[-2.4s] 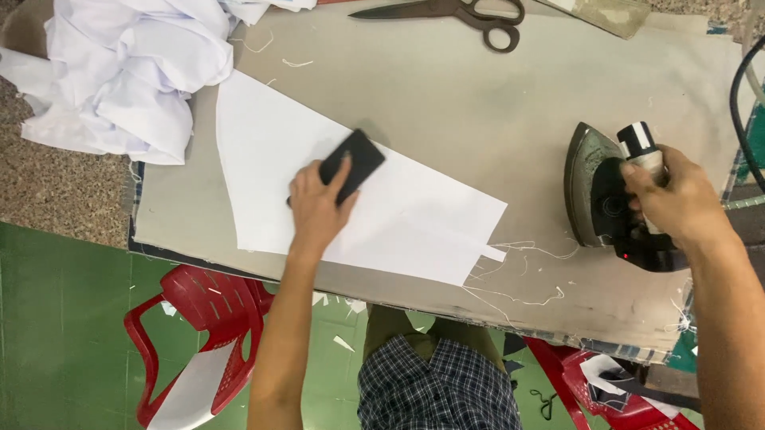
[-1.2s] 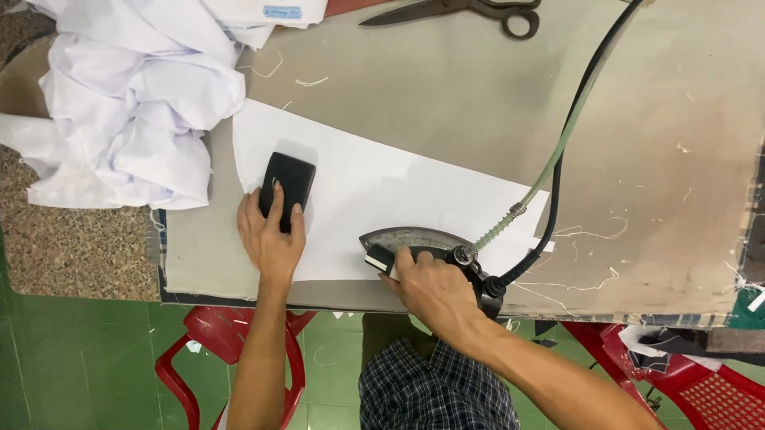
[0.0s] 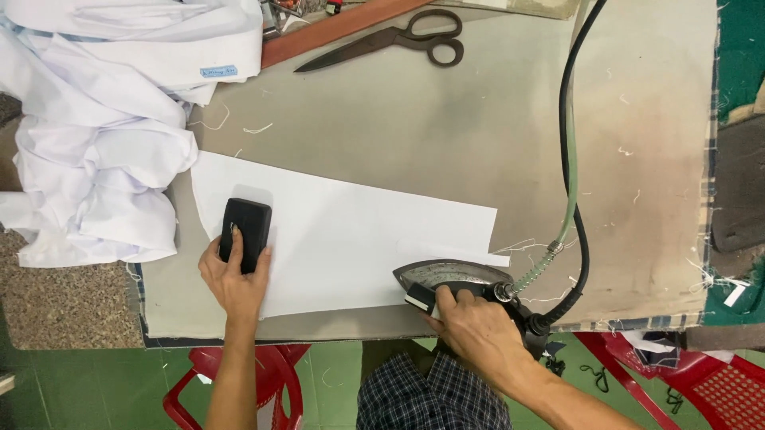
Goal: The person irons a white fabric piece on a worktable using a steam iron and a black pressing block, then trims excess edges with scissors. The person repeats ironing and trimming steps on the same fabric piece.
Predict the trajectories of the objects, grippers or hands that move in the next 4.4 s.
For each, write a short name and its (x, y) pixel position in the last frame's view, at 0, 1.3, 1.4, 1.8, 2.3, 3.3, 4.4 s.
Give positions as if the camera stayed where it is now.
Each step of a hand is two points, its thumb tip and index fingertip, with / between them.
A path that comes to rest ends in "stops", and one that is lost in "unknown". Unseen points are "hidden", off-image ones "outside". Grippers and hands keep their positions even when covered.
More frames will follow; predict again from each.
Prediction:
black steam iron: (469, 301) (554, 237) (517, 226) (455, 219) (526, 225) (610, 166) (610, 166)
black pressing block: (245, 235) (456, 311) (392, 282) (301, 257) (316, 259) (426, 313) (365, 155)
left hand: (268, 250)/(239, 230) (463, 333)/(483, 306) (413, 302)/(422, 272) (326, 264)/(310, 237) (339, 272)/(321, 242) (440, 344)/(439, 302) (380, 182)/(383, 143)
right hand: (426, 317)/(453, 307) (530, 258)/(560, 233) (490, 247)/(516, 221) (419, 235)/(438, 215) (496, 238)/(521, 218) (466, 256)/(466, 284) (536, 318)/(539, 296)

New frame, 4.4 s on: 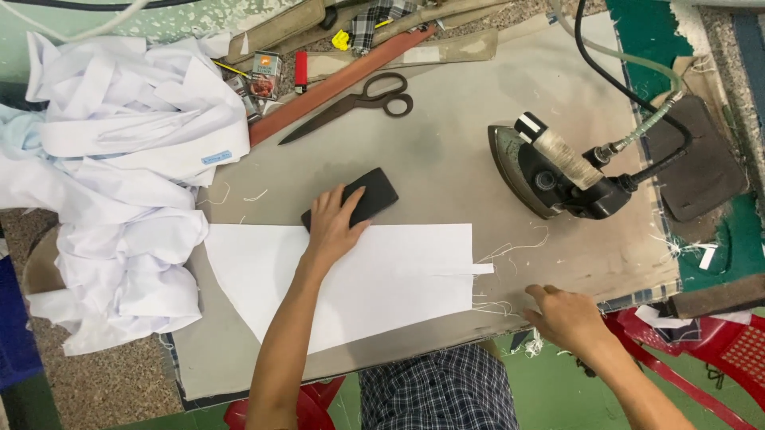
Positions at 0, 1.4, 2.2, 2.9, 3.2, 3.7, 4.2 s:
black steam iron: (553, 171) (553, 171) (550, 172) (373, 319) (410, 309) (474, 302) (561, 293)
black pressing block: (350, 201) (361, 183) (324, 257) (264, 293) (292, 301) (354, 305) (433, 297)
left hand: (367, 221)/(363, 188) (384, 197)/(375, 162) (350, 263)/(324, 245) (278, 295)/(259, 281) (312, 312)/(300, 286) (369, 321)/(378, 296) (436, 314)/(457, 286)
right hand: (527, 314)/(528, 293) (508, 298)/(543, 270) (532, 162)/(543, 145) (338, 352)/(335, 322) (376, 342)/(381, 313) (439, 328)/(453, 308) (534, 314)/(553, 294)

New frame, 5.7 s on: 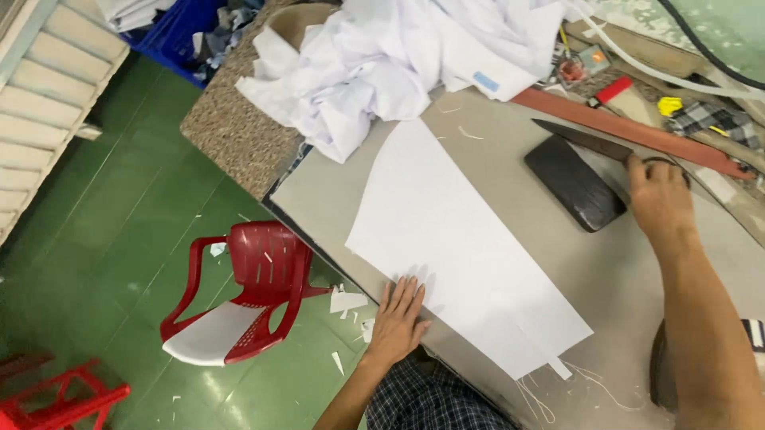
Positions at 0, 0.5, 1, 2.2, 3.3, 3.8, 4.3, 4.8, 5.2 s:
large dark tailor's scissors: (616, 150) (612, 314) outside (465, 422) (473, 411) (503, 396) (512, 390) (509, 388) (495, 407)
left hand: (432, 320)/(424, 287) (428, 304)/(422, 267) (462, 365)/(484, 334) (506, 370)/(511, 372) (508, 371)/(512, 373) (507, 373)/(512, 375) (508, 372)/(513, 375) (506, 374)/(514, 376) (495, 374)/(513, 352)
right hand: (646, 184)/(638, 157) (578, 356)/(588, 334) outside outside/(429, 425) (442, 428)/(433, 420) (476, 414)/(462, 401) (483, 407)/(469, 395) (478, 399)/(467, 397) outside/(458, 412)

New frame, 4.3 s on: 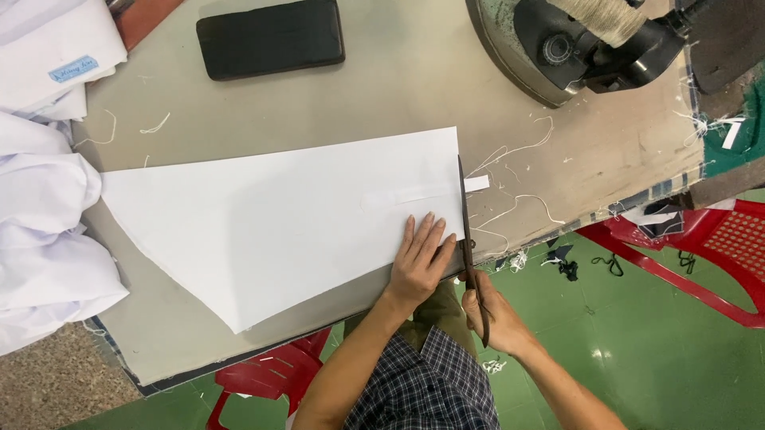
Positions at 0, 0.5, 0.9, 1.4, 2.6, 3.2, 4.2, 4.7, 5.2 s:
large dark tailor's scissors: (469, 246) (466, 245) (476, 268) (517, 290) (502, 333) (479, 275) (472, 245) stops
left hand: (450, 238)/(454, 237) (450, 242)/(455, 237) (446, 252)/(430, 225) (246, 237)/(198, 223) (396, 258)/(367, 221) (451, 235)/(452, 229) stops
right hand: (464, 293)/(456, 284) (457, 288)/(456, 289) (485, 317)/(469, 300) (517, 337)/(512, 312) (515, 368)/(500, 359) (481, 317)/(463, 309) (463, 290)/(460, 293) stops

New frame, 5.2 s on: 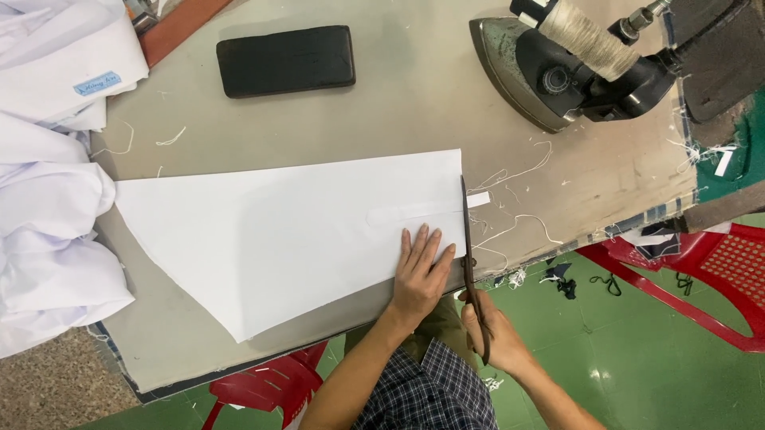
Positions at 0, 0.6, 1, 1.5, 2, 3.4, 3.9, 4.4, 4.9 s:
black steam iron: (568, 68) (568, 68) (568, 68) (568, 68) (568, 68) (568, 68) (563, 62) (561, 74) (558, 158)
black pressing block: (286, 61) (286, 61) (286, 61) (286, 61) (286, 61) (287, 59) (360, 47) (423, 154) (277, 182)
large dark tailor's scissors: (470, 263) (469, 234) (477, 235) (508, 218) (501, 221) outside stops
left hand: (452, 254)/(454, 247) (448, 257)/(455, 248) (454, 256)/(453, 245) (458, 256)/(450, 246) (454, 255)/(450, 246) (335, 98)/(295, 44) (380, 77)/(378, 27) (422, 177)/(430, 140) (296, 206)/(277, 174)
right hand: (463, 309)/(458, 305) (465, 273)/(457, 283) (485, 272)/(470, 283) (526, 262)/(519, 266) (506, 269)/(510, 266) (606, 262)/(596, 236) (591, 114)/(605, 56) (544, 38)/(566, 14) (535, 147)/(552, 116)

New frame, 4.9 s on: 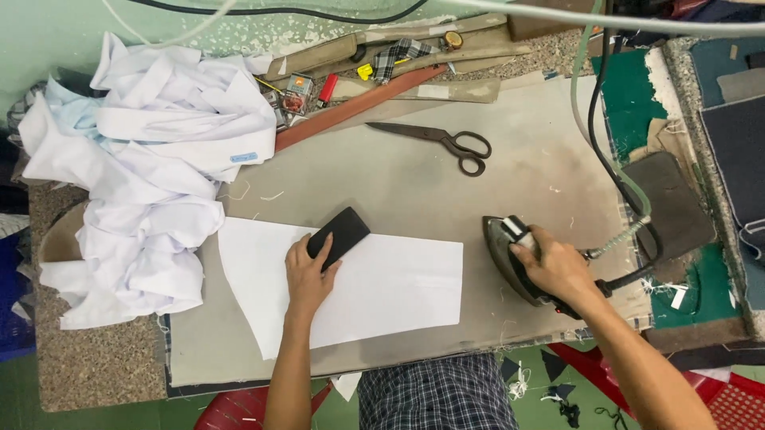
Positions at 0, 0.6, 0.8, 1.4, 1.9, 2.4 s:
black steam iron: (534, 265) (407, 245) (430, 245) (528, 259) (559, 251) (547, 250)
black pressing block: (333, 240) (298, 253) (329, 250) (421, 252) (460, 257) (289, 247)
left hand: (341, 260)/(334, 235) (303, 273)/(294, 234) (328, 270)/(329, 230) (411, 272)/(426, 233) (446, 277)/(466, 238) (309, 259)/(287, 240)
right hand: (510, 251)/(526, 235) (371, 258)/(387, 245) (396, 257)/(414, 246) (508, 253)/(533, 249) (581, 284)/(581, 260) (533, 236)/(545, 225)

